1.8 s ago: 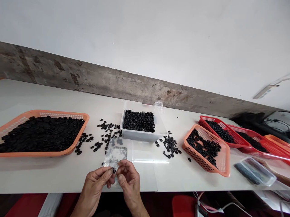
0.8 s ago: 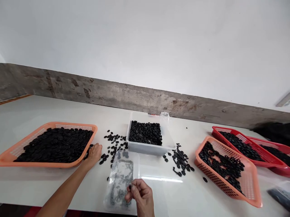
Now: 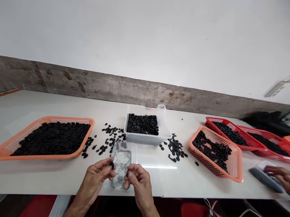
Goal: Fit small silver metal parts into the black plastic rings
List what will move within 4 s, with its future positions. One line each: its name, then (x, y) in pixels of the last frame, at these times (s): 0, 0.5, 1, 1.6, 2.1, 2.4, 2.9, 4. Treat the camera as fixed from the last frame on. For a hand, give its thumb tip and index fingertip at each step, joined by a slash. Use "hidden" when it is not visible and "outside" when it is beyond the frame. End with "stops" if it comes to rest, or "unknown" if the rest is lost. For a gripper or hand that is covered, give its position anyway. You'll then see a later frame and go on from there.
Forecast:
black plastic ring with metal insert: (127, 174) (124, 181) (125, 183) (123, 186) (121, 188) (121, 190) (119, 191) (120, 194)
black oval plastic cap: (112, 165) (116, 183) (116, 183) (115, 183) (117, 187) (117, 190) (116, 192) (118, 196)
left hand: (113, 165)/(114, 159) (117, 181)/(120, 182) (116, 184)/(118, 177) (114, 187)/(116, 176) (116, 190)/(118, 180) (116, 192)/(119, 182) (120, 195)/(121, 192) (122, 190)/(122, 200)
right hand: (129, 170)/(128, 169) (123, 185)/(123, 177) (125, 187)/(122, 180) (123, 191)/(119, 182) (120, 192)/(119, 185) (121, 195)/(120, 189) (120, 193)/(118, 189) (123, 194)/(115, 185)

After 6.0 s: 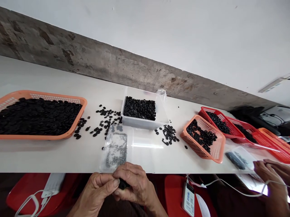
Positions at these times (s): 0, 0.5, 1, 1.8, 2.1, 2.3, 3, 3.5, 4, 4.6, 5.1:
left hand: (121, 178)/(118, 197) (117, 190)/(123, 185) (119, 191)/(124, 196) (116, 186)/(120, 195) (115, 185)/(119, 193) (114, 185)/(118, 192) (111, 183)/(116, 181) (62, 125)/(64, 127) (98, 121)/(97, 117) (100, 120)/(98, 117) (101, 123)/(103, 123)
right hand: (112, 192)/(110, 177) (117, 196)/(113, 179) (116, 198)/(113, 180) (114, 194)/(111, 177) (112, 194)/(110, 177) (112, 190)/(109, 179) (111, 194)/(107, 174) (121, 152)/(117, 149) unknown

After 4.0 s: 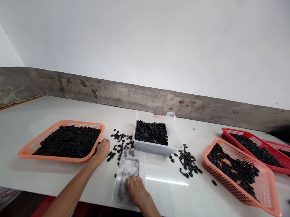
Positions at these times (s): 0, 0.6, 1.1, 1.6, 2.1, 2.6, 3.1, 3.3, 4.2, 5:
black plastic ring: hidden hidden (115, 150) (116, 167) (117, 175) (116, 176) (116, 178) (116, 178) (118, 179) (120, 180)
small silver metal part: hidden hidden hidden hidden hidden hidden hidden hidden (128, 177) (131, 166)
left hand: (111, 146)/(110, 142) (112, 145)/(111, 142) (114, 148)/(115, 147) (116, 170)/(116, 165) (119, 176)/(117, 173) (118, 178)/(116, 173) (117, 177)/(116, 175) (117, 179)/(116, 176) (120, 179)/(118, 177) (121, 180)/(121, 180)

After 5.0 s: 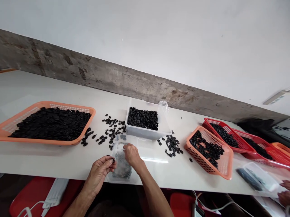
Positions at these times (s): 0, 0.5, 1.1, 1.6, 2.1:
black plastic ring: (113, 160) (111, 160) (116, 165) (117, 169) (119, 170)
small silver metal part: (124, 148) (121, 148) (119, 167) (119, 169) (120, 170)
left hand: (114, 159)/(114, 160) (113, 158)/(112, 159) (118, 166)/(118, 165) (118, 170)/(120, 167) (122, 173)/(122, 169)
right hand: (121, 152)/(122, 151) (119, 150)/(119, 151) (123, 165)/(120, 166) (122, 167)/(118, 170) (123, 170)/(119, 172)

